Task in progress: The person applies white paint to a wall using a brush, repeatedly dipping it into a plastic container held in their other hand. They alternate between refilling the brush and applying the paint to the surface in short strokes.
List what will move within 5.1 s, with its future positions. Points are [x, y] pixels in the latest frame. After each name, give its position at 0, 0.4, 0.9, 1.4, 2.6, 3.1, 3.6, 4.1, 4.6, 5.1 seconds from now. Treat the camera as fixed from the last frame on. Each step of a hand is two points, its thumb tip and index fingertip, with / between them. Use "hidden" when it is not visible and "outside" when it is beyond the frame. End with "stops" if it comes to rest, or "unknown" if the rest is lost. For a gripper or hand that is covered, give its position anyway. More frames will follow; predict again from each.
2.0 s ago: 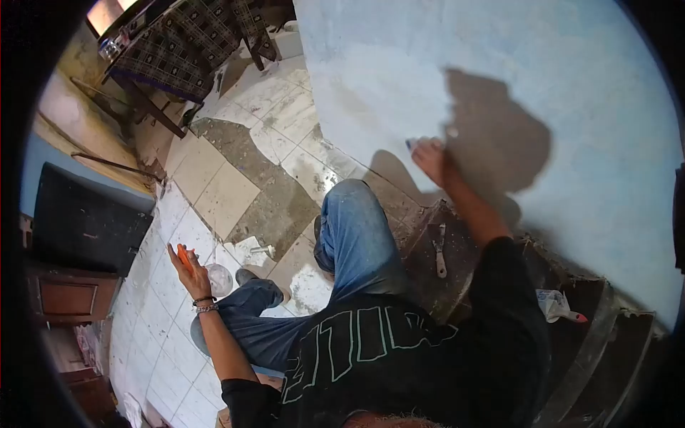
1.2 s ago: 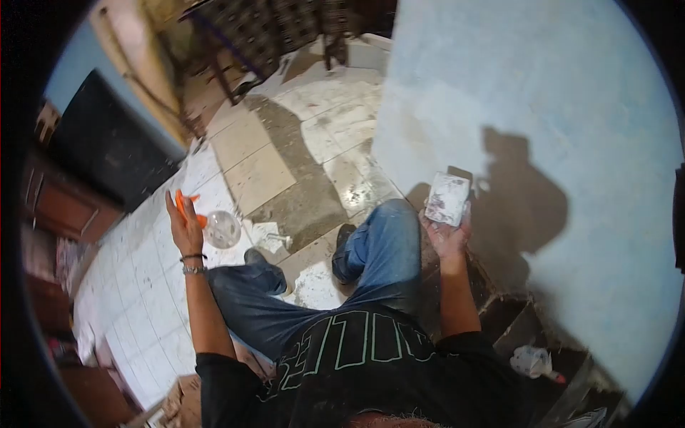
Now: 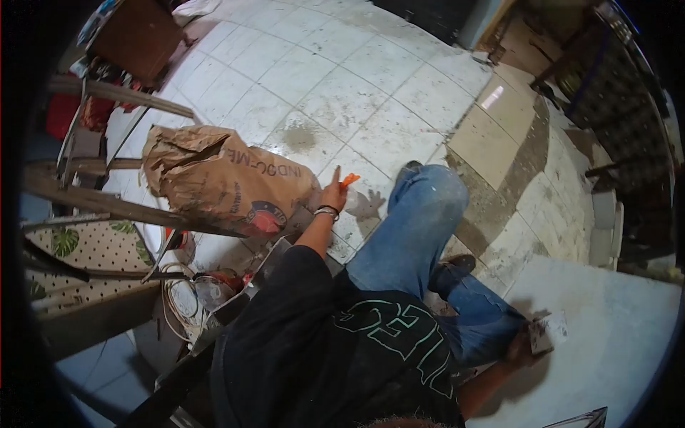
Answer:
white rectangular sanding block: [548, 333] [537, 299] [431, 232] [526, 324] outside hidden hidden hidden hidden hidden
cut plastic bottle of white paint: outside outside outside outside outside outside outside outside [524, 338] [510, 316]
paintbrush with orange-tipped handle: outside outside outside outside outside outside outside outside [552, 362] [551, 355]
left hand: [345, 190]/[338, 166] [342, 202]/[331, 176] [407, 226]/[405, 199] [278, 242]/[277, 231] [543, 243]/[545, 248] [533, 250]/[538, 249] [529, 267]/[537, 265] [538, 373]/[533, 374] [540, 307]/[529, 331] [527, 289]/[523, 313]
right hand: [548, 351]/[550, 325] [543, 320]/[540, 291] [469, 230]/[441, 209] [534, 311]/[531, 303] outside outside outside outside [536, 363]/[535, 362] [544, 355]/[544, 353]

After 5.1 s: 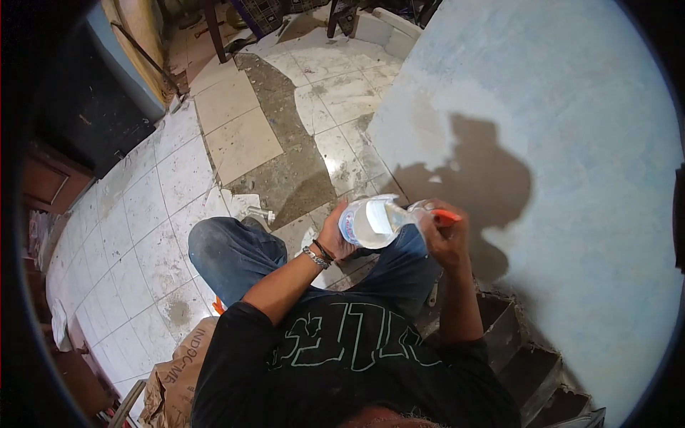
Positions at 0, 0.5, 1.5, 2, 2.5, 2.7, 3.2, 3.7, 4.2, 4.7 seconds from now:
cut plastic bottle of white paint: [367, 223] [361, 204] [326, 109] [324, 107] [323, 107] [327, 105] [319, 104] [166, 165] [138, 185] [139, 183]
paintbrush with orange-tipped handle: [412, 216] [415, 192] [380, 50] [365, 92] [382, 87] [390, 87] [420, 90] [385, 114] [371, 113] [365, 120]
left hand: [343, 196]/[374, 204] [326, 186]/[357, 188] [285, 96]/[319, 93] [285, 99]/[319, 96] [280, 99]/[318, 96] [284, 98]/[320, 95] [275, 101]/[311, 96] [155, 169]/[173, 147] [145, 168]/[154, 151] [147, 163]/[154, 154]
right hand: [418, 215]/[416, 213] [429, 182]/[429, 192] [402, 25]/[411, 43] [392, 108]/[391, 95] [414, 80]/[413, 85] [425, 85]/[420, 87] [454, 94]/[448, 92] [390, 118]/[392, 115] [374, 121]/[376, 118] [368, 128]/[371, 123]

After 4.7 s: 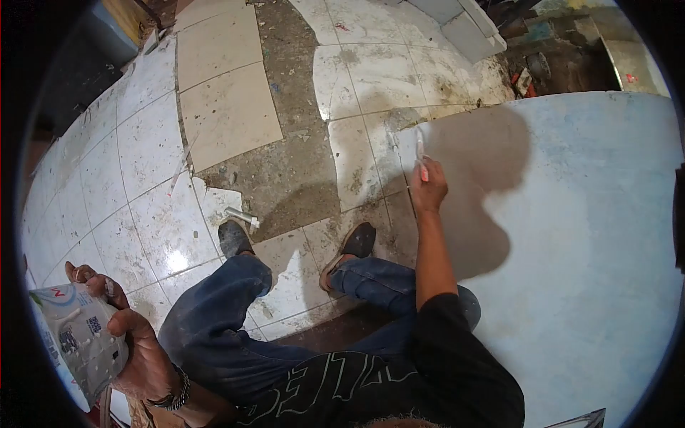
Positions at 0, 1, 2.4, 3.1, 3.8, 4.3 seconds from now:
cut plastic bottle of white paint: [77, 340] hidden [83, 340] [83, 342] [86, 340] [90, 335]
paintbrush with orange-tipped handle: [421, 155] [404, 140] [504, 148] [430, 152] [436, 143] [415, 149]
right hand: [419, 164]/[425, 158] [403, 146]/[408, 144] [503, 160]/[507, 153] [430, 161]/[433, 156] [435, 151]/[438, 145] [414, 159]/[418, 152]

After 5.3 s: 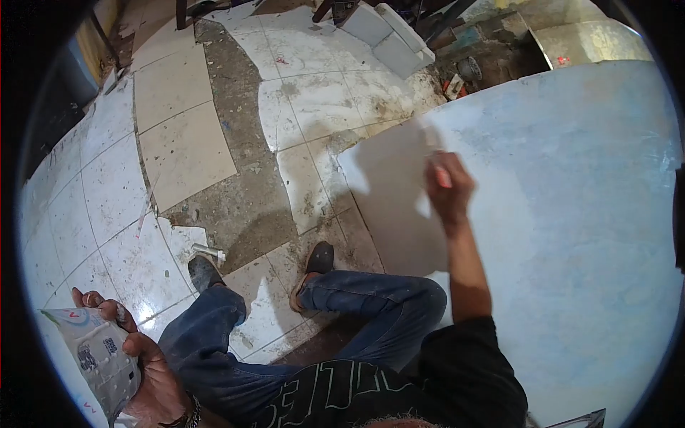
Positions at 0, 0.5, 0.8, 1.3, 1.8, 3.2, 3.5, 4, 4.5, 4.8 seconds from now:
cut plastic bottle of white paint: [93, 361] [91, 366] [91, 366] [91, 367] [90, 364] [86, 317] [84, 318] [85, 322] [97, 318] [99, 324]
paintbrush with orange-tipped handle: [437, 155] [410, 139] [409, 141] [454, 140] [463, 130] [490, 180] [439, 190] [480, 152] [389, 185] [417, 184]
left hand: [86, 360]/[79, 295] [85, 370]/[75, 297] [81, 366]/[75, 295] [84, 373]/[75, 298] [84, 361]/[74, 298] [94, 376]/[86, 279] [95, 380]/[86, 281] [101, 386]/[89, 279] [100, 376]/[98, 271] [108, 372]/[106, 267]
right hand: [432, 163]/[436, 155] [410, 147]/[414, 144] [411, 149]/[414, 145] [456, 145]/[460, 142] [465, 135]/[470, 131] [491, 182]/[495, 180] [441, 203]/[443, 197] [475, 169]/[479, 166] [391, 193]/[393, 193] [417, 192]/[419, 188]

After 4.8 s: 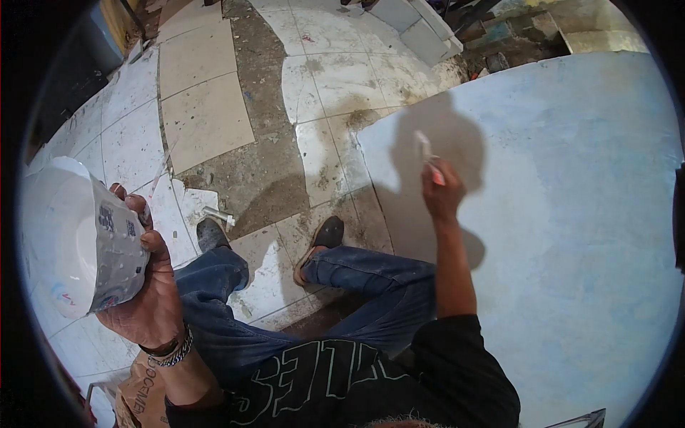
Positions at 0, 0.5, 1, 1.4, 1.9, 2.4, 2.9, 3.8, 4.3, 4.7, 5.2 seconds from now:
cut plastic bottle of white paint: [86, 240] [89, 252] [94, 254] [88, 262] [94, 239] [130, 206] [136, 187] [141, 172] [156, 175] [149, 183] [158, 181]
paintbrush with orange-tipped handle: [429, 157] [469, 144] [375, 159] [366, 155] [417, 160] [533, 176] [514, 179] [450, 179] [577, 227] [525, 214] [523, 216]
left hand: [80, 282]/[106, 192] [87, 268]/[105, 192] [94, 248]/[103, 198] [88, 249]/[97, 206] [89, 287]/[103, 204] [82, 250]/[120, 194] [81, 233]/[123, 175] [89, 216]/[133, 162] [99, 217]/[147, 162] [95, 223]/[140, 171] [100, 220]/[149, 165]
right hand: [429, 166]/[431, 162] [465, 151]/[469, 146] [372, 165]/[375, 161] [367, 163]/[370, 158] [418, 168]/[420, 162] [528, 193]/[530, 190] [507, 195]/[512, 194] [449, 193]/[451, 190] [570, 232]/[571, 230] [522, 219]/[524, 219] [522, 221]/[525, 219]

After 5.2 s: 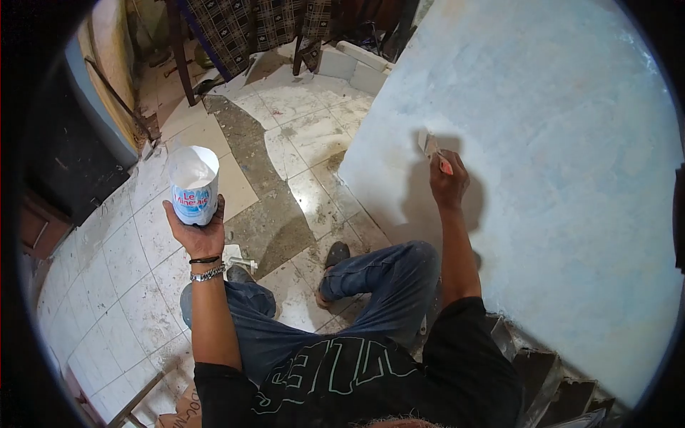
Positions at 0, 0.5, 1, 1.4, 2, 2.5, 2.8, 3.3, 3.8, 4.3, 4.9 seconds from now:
cut plastic bottle of white paint: [194, 186] [190, 188] [191, 190] [193, 190] [193, 190] [271, 218] [308, 248] [316, 253] [308, 244] [301, 240] [301, 241]
paintbrush with orange-tipped handle: [436, 152] [411, 148] [393, 136] [377, 145] [416, 152] [398, 211] [369, 248] [374, 256] [372, 264] [363, 268] [353, 265]
left hand: [164, 202]/[188, 182] [163, 206]/[187, 187] [163, 204]/[187, 188] [166, 204]/[188, 186] [167, 206]/[189, 188] [232, 222]/[264, 207] [275, 238]/[300, 226] [285, 240]/[310, 231] [276, 237]/[304, 230] [270, 236]/[298, 226] [268, 236]/[295, 226]
right hand: [437, 156]/[440, 153] [411, 155]/[413, 151] [393, 146]/[393, 142] [379, 151]/[380, 146] [418, 160]/[420, 155] [442, 217]/[437, 207] [385, 246]/[382, 244] [384, 256]/[383, 256] [385, 286]/[383, 271] [391, 293]/[375, 282] [379, 282]/[376, 271]

